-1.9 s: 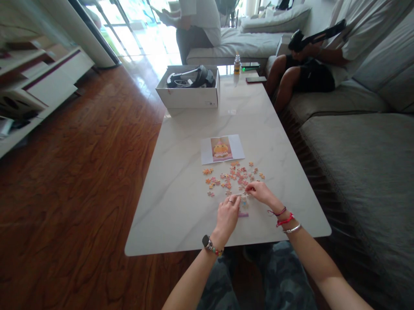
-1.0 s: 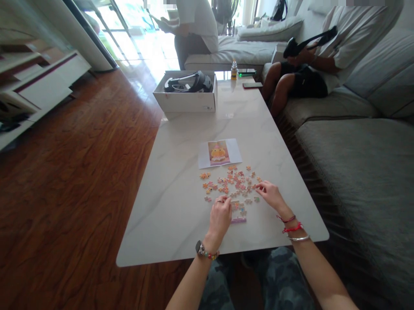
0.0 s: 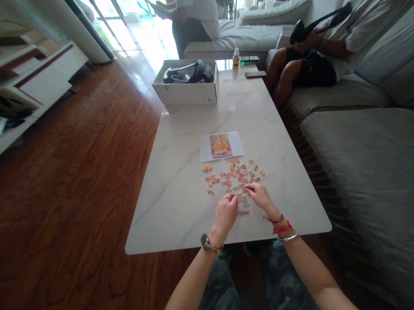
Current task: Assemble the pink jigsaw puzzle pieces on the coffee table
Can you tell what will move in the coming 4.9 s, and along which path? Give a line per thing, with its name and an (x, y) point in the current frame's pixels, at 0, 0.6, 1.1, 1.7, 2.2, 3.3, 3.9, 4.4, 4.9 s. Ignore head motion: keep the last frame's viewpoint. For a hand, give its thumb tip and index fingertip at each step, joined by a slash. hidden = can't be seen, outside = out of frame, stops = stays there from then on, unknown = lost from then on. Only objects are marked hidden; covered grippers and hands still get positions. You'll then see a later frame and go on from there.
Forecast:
small pastel jigsaw piece: (243, 189) (245, 193) (246, 193) (246, 188) (251, 182) hidden hidden hidden hidden
left hand: (237, 202)/(239, 199) (236, 206)/(243, 196) (236, 206)/(243, 196) (235, 206)/(242, 196) (235, 205)/(241, 197) (215, 193)/(216, 187) (218, 197)/(220, 192) (213, 200)/(216, 192) (232, 203)/(236, 197)
right hand: (246, 189)/(243, 188) (248, 193)/(247, 196) (248, 191)/(248, 195) (247, 188)/(248, 191) (251, 182)/(251, 185) (257, 177)/(254, 176) (249, 188)/(247, 188) (228, 190)/(225, 191) (247, 191)/(246, 192)

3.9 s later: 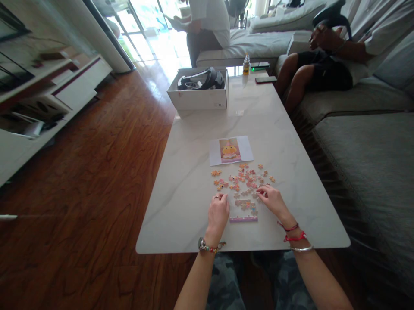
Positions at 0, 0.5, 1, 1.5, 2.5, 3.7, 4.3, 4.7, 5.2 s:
pink jigsaw piece: (219, 196) (219, 196) (219, 196) (219, 196) (219, 196) (219, 196) (217, 194) (234, 201) (245, 199)
left hand: (227, 202)/(228, 197) (221, 204)/(224, 197) (241, 209)/(245, 203) (246, 214)/(251, 204) (246, 212)/(252, 203) (246, 212)/(249, 203) (220, 196)/(219, 196) (234, 202)/(233, 205) (246, 207)/(247, 202)
right hand: (259, 194)/(256, 194) (236, 195)/(233, 196) (256, 197)/(255, 198) (251, 197)/(247, 199) (255, 197)/(252, 199) (256, 198)/(254, 199) (263, 197)/(261, 198) (256, 203)/(254, 198) (256, 200)/(254, 200)

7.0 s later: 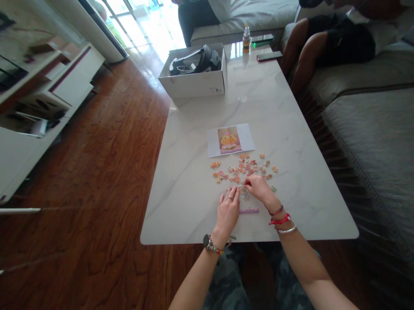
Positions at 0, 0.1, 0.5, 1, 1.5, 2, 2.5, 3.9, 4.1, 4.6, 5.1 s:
left hand: (237, 202)/(240, 191) (237, 202)/(240, 192) (235, 189)/(237, 189) (235, 190)/(237, 189) (237, 189)/(236, 189) (234, 187)/(232, 187) (219, 176)/(219, 176) stops
right hand: (246, 185)/(244, 187) (246, 187)/(243, 188) (248, 185)/(245, 187) (244, 185)/(243, 187) (244, 186)/(241, 189) (276, 177)/(275, 179) (277, 176)/(276, 178) (266, 169)/(266, 171) (268, 170)/(268, 172) (268, 171)/(266, 173) (262, 178)/(261, 175)

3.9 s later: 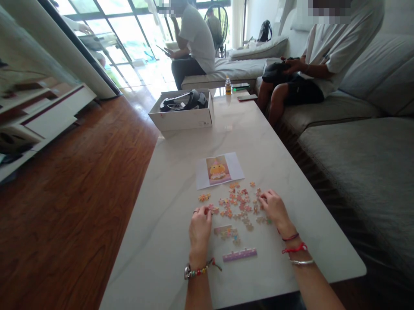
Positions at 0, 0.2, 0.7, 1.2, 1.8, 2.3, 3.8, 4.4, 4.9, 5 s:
small pink-orange jigsaw piece: hidden hidden hidden hidden (259, 218) (245, 219) (236, 223) (233, 227) stops
left hand: (210, 211)/(210, 212) (207, 210)/(208, 211) (206, 210)/(207, 211) (209, 212)/(210, 212) (217, 212)/(217, 212) (218, 222)/(218, 220) (226, 228)/(225, 226) (229, 233)/(227, 229) stops
right hand: (259, 198)/(260, 200) (262, 198)/(262, 201) (261, 200)/(260, 202) (257, 209)/(255, 205) (261, 216)/(259, 216) (248, 220)/(248, 217) (238, 226)/(238, 225) (234, 229)/(235, 231) stops

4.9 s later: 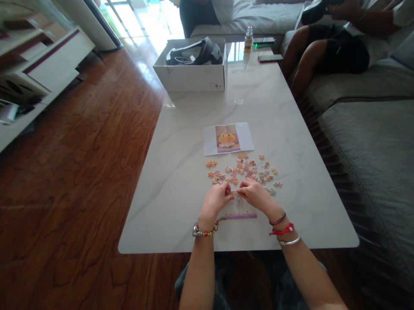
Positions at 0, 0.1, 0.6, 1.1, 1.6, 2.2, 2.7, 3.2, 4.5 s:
left hand: (233, 198)/(231, 194) (233, 197)/(231, 194) (230, 197)/(231, 194) (230, 197)/(231, 194) (231, 197)/(231, 195) (231, 197)/(231, 195) (231, 197)/(231, 194) (230, 197)/(230, 194) (218, 163)/(218, 165)
right hand: (238, 193)/(239, 197) (238, 194)/(239, 196) (240, 193)/(240, 197) (240, 192)/(239, 196) (240, 195)/(238, 200) (245, 194)/(238, 198) (242, 194)/(239, 193) (241, 201)/(239, 197) (263, 157)/(258, 160)

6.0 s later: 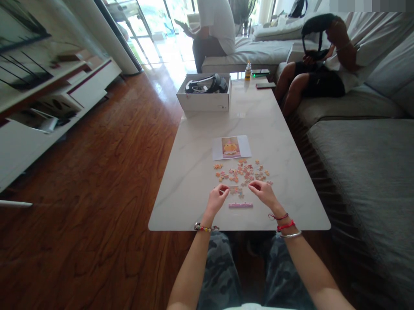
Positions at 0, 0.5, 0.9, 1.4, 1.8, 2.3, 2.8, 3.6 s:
left hand: (229, 190)/(229, 191) (228, 189)/(228, 190) (228, 175)/(228, 176) (227, 175)/(228, 176) (228, 185)/(229, 187) (230, 193)/(231, 190) (234, 199)/(240, 192) (233, 199)/(240, 192)
right hand: (249, 186)/(249, 189) (249, 185)/(248, 187) (245, 169)/(244, 172) (247, 167)/(246, 170) (247, 180)/(246, 182) (242, 197)/(241, 189) (242, 197)/(240, 191) (246, 193)/(243, 188)

